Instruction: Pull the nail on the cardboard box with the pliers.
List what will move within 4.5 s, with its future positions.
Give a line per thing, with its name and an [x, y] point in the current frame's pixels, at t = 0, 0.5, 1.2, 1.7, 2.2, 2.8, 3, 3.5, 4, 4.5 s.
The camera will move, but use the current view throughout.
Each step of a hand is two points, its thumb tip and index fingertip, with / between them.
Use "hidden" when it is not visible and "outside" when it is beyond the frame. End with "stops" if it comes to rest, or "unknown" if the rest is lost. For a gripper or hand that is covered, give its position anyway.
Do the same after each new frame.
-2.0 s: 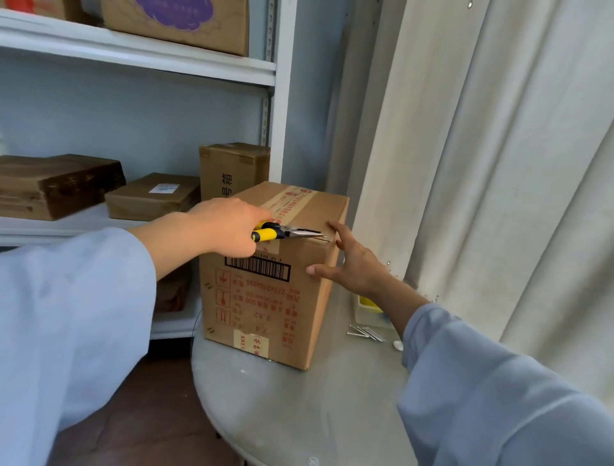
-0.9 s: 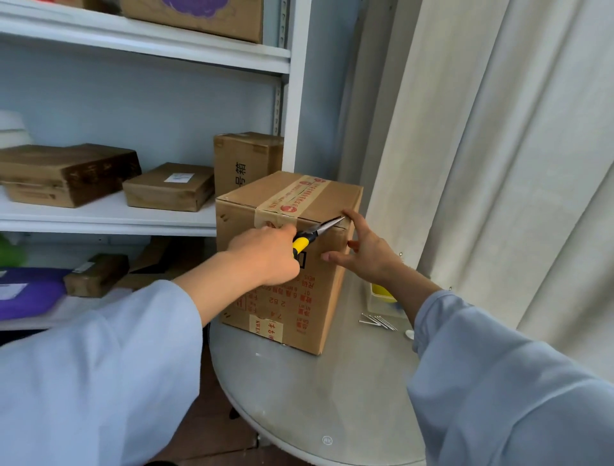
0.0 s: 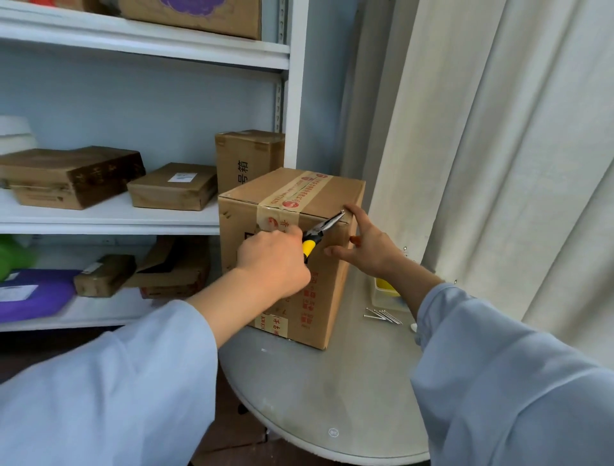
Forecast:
yellow-handled pliers: [312, 240] [304, 228] [304, 230] [308, 225] [303, 227] [303, 237] [304, 231] [303, 226] [303, 231] [303, 217]
silver nail: [343, 213] [343, 214] [344, 213] [347, 212] [345, 211] [343, 213] [345, 210] [345, 209] [344, 209] [342, 192]
left hand: [295, 258]/[294, 236] [281, 239]/[290, 220] [279, 235]/[291, 206] [280, 226]/[291, 196] [280, 232]/[290, 208] [283, 244]/[285, 221] [283, 238]/[290, 220] [283, 229]/[290, 200] [283, 239]/[287, 217] [289, 230]/[292, 208]

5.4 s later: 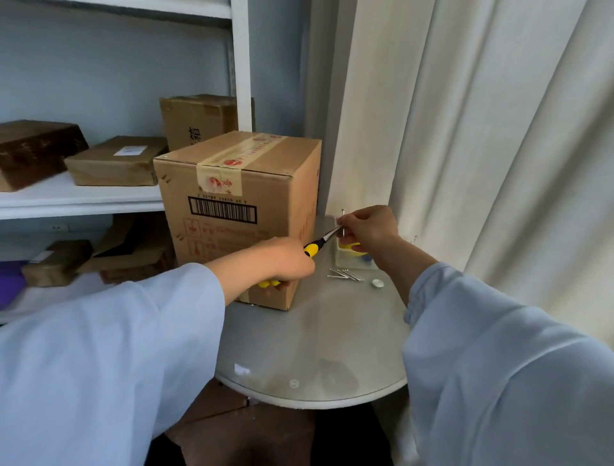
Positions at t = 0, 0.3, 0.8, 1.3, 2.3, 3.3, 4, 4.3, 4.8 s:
large cardboard box with red print: [242, 216] [242, 216] [242, 216] [242, 216] [241, 227] [204, 214] [199, 222] [223, 212] [223, 212]
yellow-handled pliers: [314, 247] [317, 280] [312, 304] [312, 309] [228, 157] [183, 127] [220, 175] [229, 176] [256, 171]
silver nail: [342, 225] [370, 225] [338, 291] [349, 278] hidden hidden hidden hidden hidden
left hand: [297, 266]/[295, 269] [314, 298]/[307, 300] [305, 319]/[303, 330] [309, 319]/[302, 330] [214, 181]/[207, 149] [194, 171]/[203, 156] [205, 183]/[224, 162] [215, 181]/[238, 158] [230, 171]/[267, 149]
right hand: [345, 219]/[338, 229] [374, 241]/[366, 236] [345, 293]/[345, 293] [351, 277]/[349, 272] [311, 166]/[340, 161] [174, 202]/[240, 148] [246, 209]/[272, 160] [261, 208]/[282, 161] [282, 199]/[304, 159]

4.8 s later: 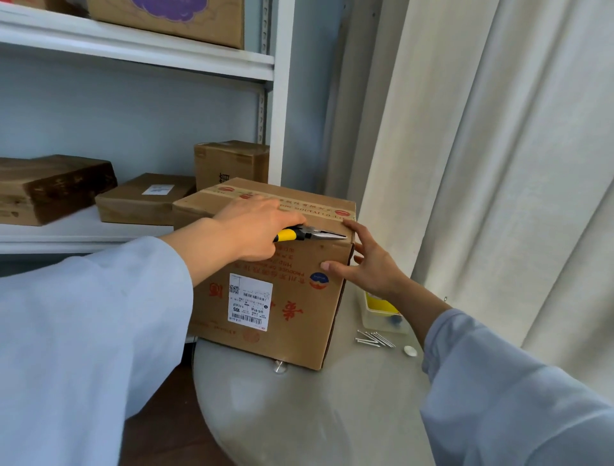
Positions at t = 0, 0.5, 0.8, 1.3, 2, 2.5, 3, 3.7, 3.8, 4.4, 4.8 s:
yellow-handled pliers: [297, 233] [290, 228] [291, 230] [299, 230] [293, 240] [293, 243] [294, 240] [301, 252] [300, 251] [305, 259] [299, 252]
left hand: [272, 233]/[310, 211] [269, 231]/[312, 208] [266, 231]/[313, 209] [279, 230]/[311, 216] [272, 247]/[305, 216] [272, 247]/[302, 216] [264, 242]/[278, 210] [279, 264]/[282, 247] [276, 260]/[281, 241] [289, 272]/[288, 254] [281, 265]/[281, 251]

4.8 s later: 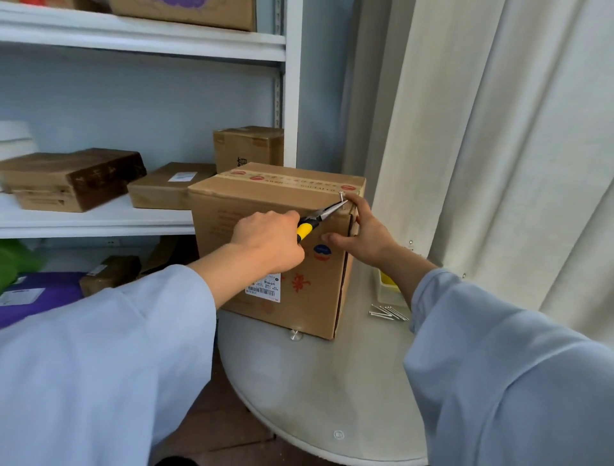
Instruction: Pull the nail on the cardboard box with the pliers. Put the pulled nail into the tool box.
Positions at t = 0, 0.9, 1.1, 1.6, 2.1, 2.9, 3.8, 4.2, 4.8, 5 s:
yellow-handled pliers: [308, 225] [303, 222] [302, 201] [316, 241] [359, 290] [362, 300] [355, 310] [355, 307] [362, 321] [363, 324]
silver nail: [342, 199] [342, 201] [345, 179] [353, 210] [393, 235] [391, 312] [382, 324] [383, 323] hidden hidden
clear plastic tool box: [390, 290] [390, 290] [390, 290] [390, 290] [390, 290] [390, 290] [390, 290] [399, 276] [400, 289] [400, 293]
left hand: [291, 237]/[291, 225] [288, 232]/[290, 222] [286, 211]/[289, 196] [296, 246]/[294, 242] [333, 276]/[328, 272] [337, 305]/[335, 295] [354, 334]/[335, 315] [358, 333]/[345, 315] [350, 340]/[349, 325] [344, 341]/[350, 331]
right hand: [324, 236]/[346, 193] [322, 238]/[346, 194] [322, 237]/[348, 195] [349, 218]/[354, 200] [389, 238]/[394, 237] [399, 315]/[396, 316] [387, 320]/[392, 309] [393, 289]/[396, 276] [414, 308]/[398, 296] [416, 304]/[400, 295]

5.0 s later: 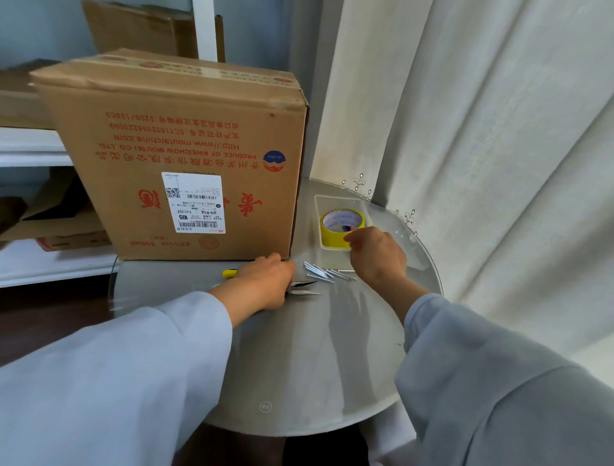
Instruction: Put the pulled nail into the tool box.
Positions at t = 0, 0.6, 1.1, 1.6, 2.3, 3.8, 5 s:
yellow-handled pliers: [285, 285] [272, 276] stops
bunch of silver nails: [324, 273] [324, 273] [329, 278] [319, 276] [319, 280] [345, 241] [384, 195]
yellow tape roll: [342, 228] [342, 228] [342, 228] [342, 228] [342, 228] [342, 228] [369, 260]
left hand: [279, 290]/[287, 278] [316, 283]/[309, 262] [310, 281]/[328, 267] [308, 280]/[314, 264] [309, 300]/[309, 274] [317, 221]/[328, 219] [365, 249]/[361, 242]
right hand: [363, 244]/[345, 235] [358, 270]/[347, 263] [348, 271]/[343, 270] [316, 287]/[330, 265] [320, 289]/[326, 275] [350, 248]/[352, 247] [385, 202]/[386, 199]

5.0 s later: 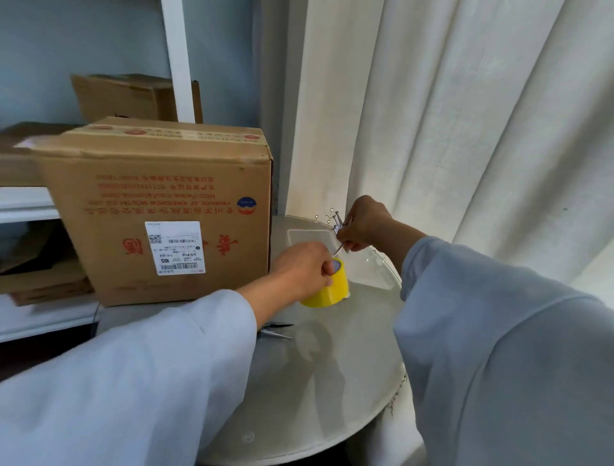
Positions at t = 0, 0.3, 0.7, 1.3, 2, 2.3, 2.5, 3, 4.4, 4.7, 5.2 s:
yellow-handled pliers: [263, 330] [263, 330] [263, 330] [263, 330] [249, 309] [270, 277] [291, 261] [311, 235] [304, 264] [302, 264] [290, 253]
bunch of silver nails: [340, 229] [328, 246] [305, 245] [301, 260] [301, 260] [301, 260] [301, 260] [301, 260] hidden hidden hidden
yellow tape roll: [328, 286] [321, 316] [342, 305] stops
red and black scissors: hidden [327, 263] [327, 263] [327, 263] [327, 263] [327, 263] [327, 263] [327, 263] [329, 267] [329, 266] [340, 250]
left hand: [330, 277]/[327, 271] [326, 315]/[326, 310] [284, 260]/[287, 257] [283, 275]/[289, 277] [266, 310]/[266, 295] [285, 271]/[286, 262] [305, 252]/[300, 244] [314, 219]/[306, 220] [298, 258]/[305, 258] [296, 259]/[301, 259] [340, 259]/[338, 266]
right hand: [345, 234]/[346, 231] [332, 250]/[332, 242] [308, 253]/[308, 249] [299, 235]/[301, 244] [311, 248]/[309, 249] [305, 267]/[306, 263] [318, 257]/[344, 265] [333, 240]/[340, 262] [320, 262]/[321, 265] [317, 260]/[319, 266] [339, 242]/[338, 235]

